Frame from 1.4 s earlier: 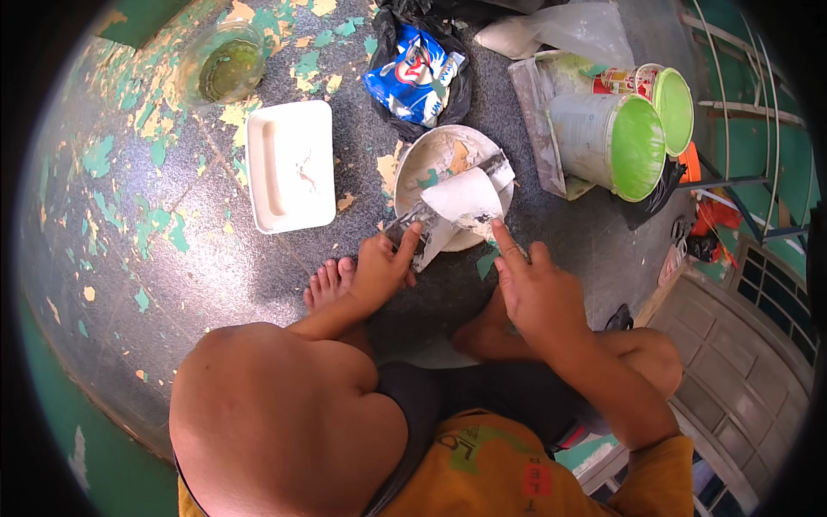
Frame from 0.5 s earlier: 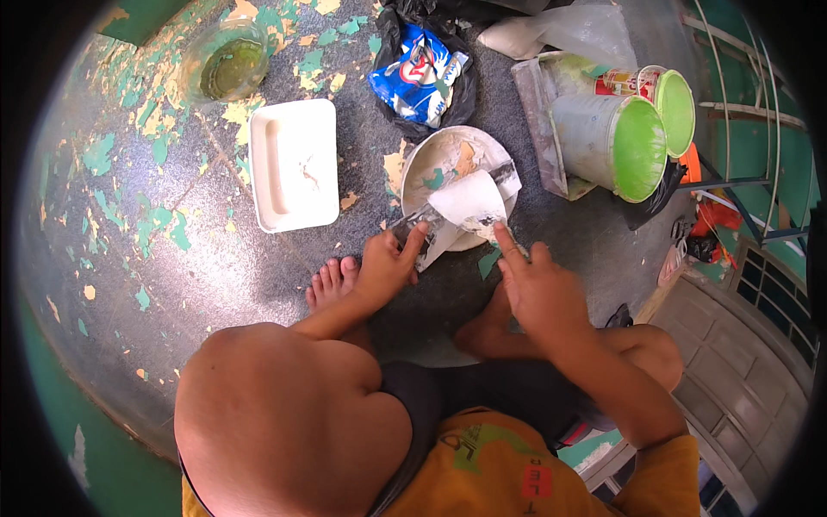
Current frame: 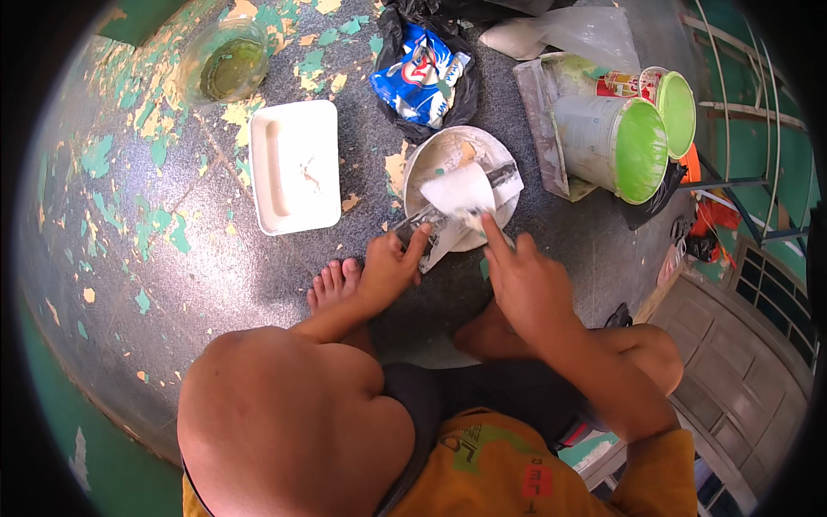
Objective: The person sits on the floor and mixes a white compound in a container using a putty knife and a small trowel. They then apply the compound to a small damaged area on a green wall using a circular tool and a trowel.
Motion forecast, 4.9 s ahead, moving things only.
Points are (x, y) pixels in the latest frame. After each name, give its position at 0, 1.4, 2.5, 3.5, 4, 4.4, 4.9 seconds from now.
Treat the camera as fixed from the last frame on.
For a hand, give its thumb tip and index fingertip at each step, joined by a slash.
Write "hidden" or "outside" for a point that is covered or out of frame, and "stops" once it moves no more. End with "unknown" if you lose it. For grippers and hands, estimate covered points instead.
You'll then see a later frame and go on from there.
putty knife with paint-crusted handle: (476, 212) (528, 216) (389, 157) (324, 175) (335, 163) (331, 174) (327, 172)
flat rectangular metal trowel: (447, 225) (449, 222) (370, 244) stops
left hand: (429, 229)/(410, 265) (432, 234)/(419, 263) (273, 177)/(266, 184) stops
right hand: (494, 263)/(491, 223) (565, 241)/(546, 253) (433, 171)/(435, 154) (345, 181)/(357, 161) (353, 174)/(367, 151) (346, 181)/(358, 160) (345, 177)/(358, 157)

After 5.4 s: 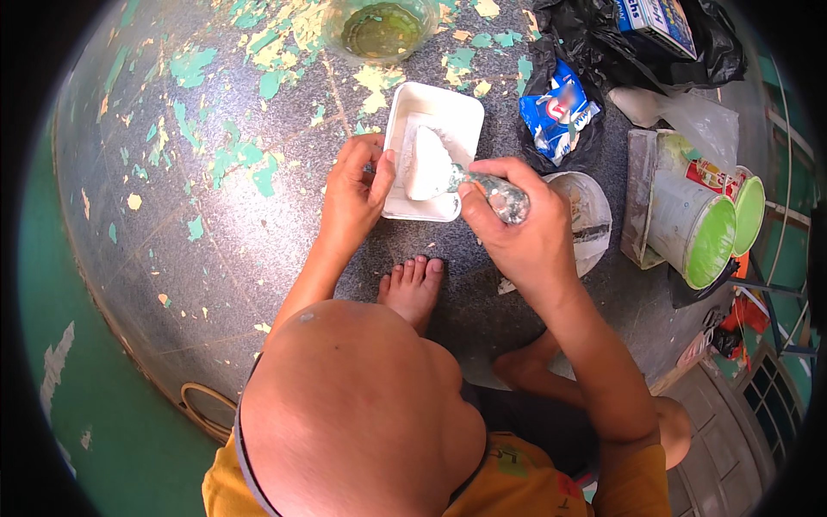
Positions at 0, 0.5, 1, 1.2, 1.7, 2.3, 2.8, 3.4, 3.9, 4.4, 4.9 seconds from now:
putty knife with paint-crusted handle: (454, 177) (477, 172) (472, 169) (471, 169) (477, 170) (486, 164) (471, 168) (487, 161) (477, 170) (471, 177) (489, 151)
right hand: (467, 194)/(481, 175) (494, 185)/(507, 173) (489, 183)/(502, 168) (488, 179)/(503, 164) (491, 184)/(506, 169) (495, 179)/(510, 166) (484, 183)/(499, 167) (502, 175)/(516, 161) (493, 181)/(505, 168) (485, 191)/(501, 171) (509, 154)/(516, 154)

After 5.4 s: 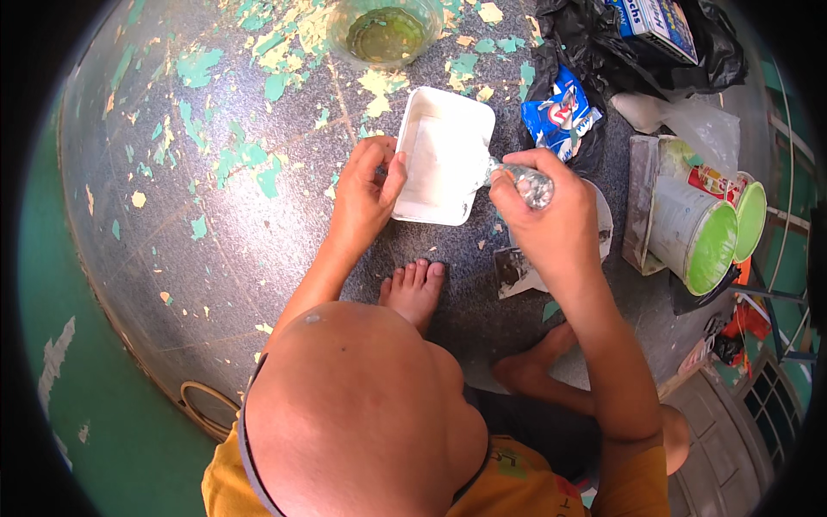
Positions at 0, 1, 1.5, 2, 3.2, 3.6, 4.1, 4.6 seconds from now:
putty knife with paint-crusted handle: (487, 168) (484, 158) (486, 135) (496, 167) (414, 142) (387, 153) stops
blue and white glue pouch: (561, 115) (561, 115) (561, 115) (561, 115) (561, 115) (561, 115) (561, 126) (577, 109)
left hand: (404, 156)/(394, 158) (409, 153)/(397, 156) (408, 153)/(399, 153) (407, 151)/(396, 155) (380, 179)/(349, 134) (356, 158)/(349, 139) (347, 161)/(348, 144) (356, 155)/(359, 157)
right hand: (501, 180)/(517, 166) (494, 177)/(511, 163) (508, 133)/(509, 136) (512, 174)/(525, 166) (351, 172)/(367, 140) (574, 114)/(563, 91) (565, 110)/(562, 99) (610, 107)/(611, 97)

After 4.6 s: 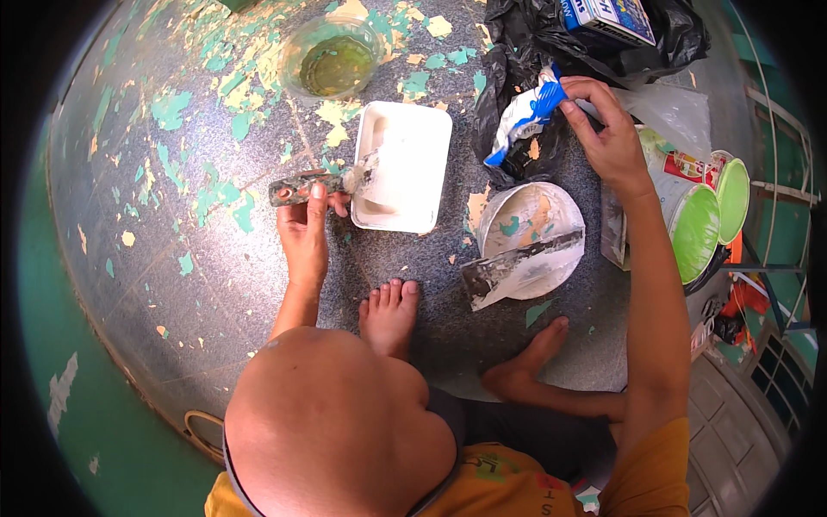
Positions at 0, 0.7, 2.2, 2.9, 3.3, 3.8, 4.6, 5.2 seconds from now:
blue and white glue pouch: (527, 114) (527, 123) (435, 244) (436, 244) (432, 248) (430, 252) stops
left hand: (319, 187)/(322, 188) (300, 234)/(305, 225) (431, 227)/(425, 204) (429, 221)/(428, 205) (436, 223)/(435, 213) (433, 222)/(438, 217) (428, 222)/(434, 218) (426, 219)/(433, 218)
right hand: (565, 105)/(565, 95) (586, 113)/(586, 107) (455, 220)/(453, 202) (487, 193)/(458, 196) (475, 198)/(450, 207) (465, 202)/(448, 211) (447, 209)/(436, 212) (448, 208)/(438, 215)

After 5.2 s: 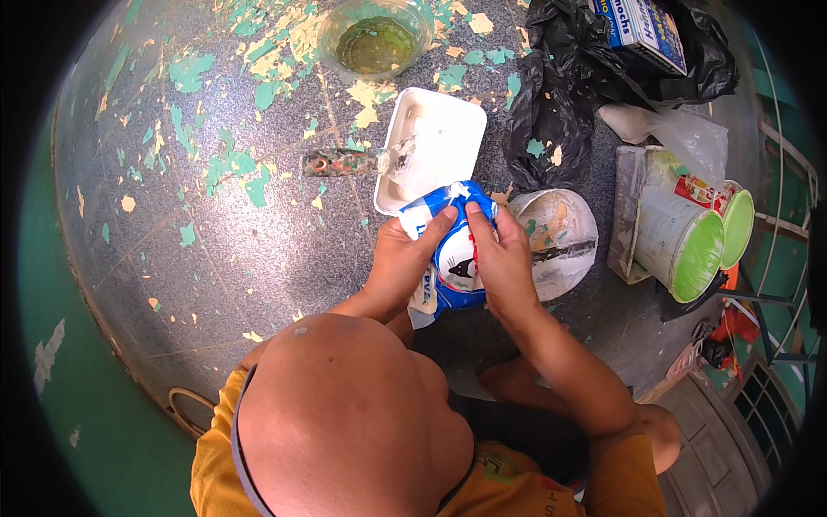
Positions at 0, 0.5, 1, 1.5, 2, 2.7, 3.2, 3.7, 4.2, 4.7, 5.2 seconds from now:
left hand: (451, 212)/(456, 212) (453, 211)/(457, 208) (453, 210)/(457, 211) (453, 211)/(457, 210) (418, 194)/(447, 208) (437, 202)/(453, 202) (434, 202)/(455, 204) (438, 203)/(458, 207) (436, 201)/(450, 202) (440, 201)/(455, 204) (442, 204)/(458, 207)
right hand: (473, 204)/(461, 209) (474, 206)/(464, 211) (481, 209)/(485, 196) (471, 214)/(472, 211) (460, 218)/(466, 222) (461, 212)/(463, 219) (476, 223)/(486, 187) (452, 224)/(467, 229) (447, 219)/(462, 234) (456, 217)/(462, 229) (456, 214)/(468, 234)

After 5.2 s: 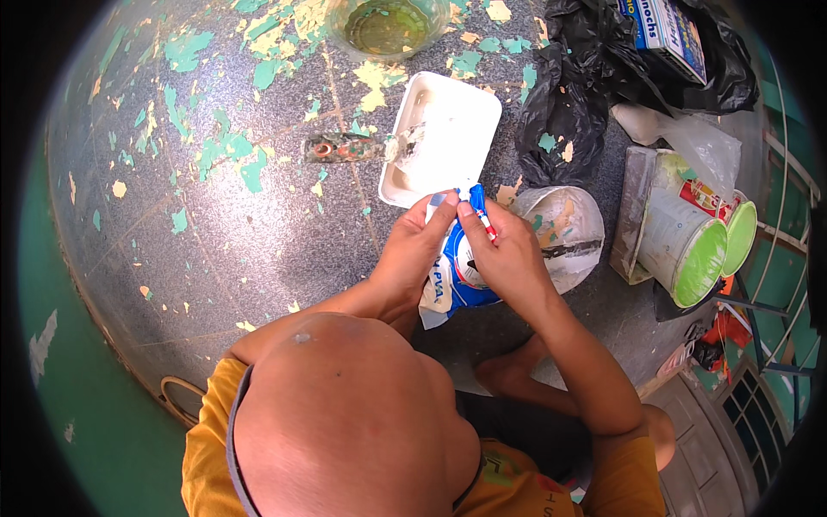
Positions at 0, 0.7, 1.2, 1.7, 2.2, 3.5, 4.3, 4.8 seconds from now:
putty knife with paint-crusted handle: (390, 147) (390, 147) (390, 147) (391, 142) (478, 100) (560, 145) (543, 166) (540, 172)
blue and white glue pouch: (459, 253) (459, 252) (458, 252) (447, 276) (446, 259) (437, 242) (442, 232) (442, 234)
left hand: (451, 196)/(467, 199) (457, 198)/(468, 203) (451, 199)/(463, 202) (454, 213)/(459, 212) (452, 207)/(460, 216) (445, 208)/(444, 205) (446, 225)/(447, 206) (446, 226)/(448, 211)
right hand: (465, 207)/(475, 228) (470, 206)/(465, 218) (489, 200)/(489, 201) (344, 157)/(353, 122) (469, 95)/(498, 82) (600, 104)/(601, 124) (575, 121)/(580, 144) (577, 131)/(575, 152)

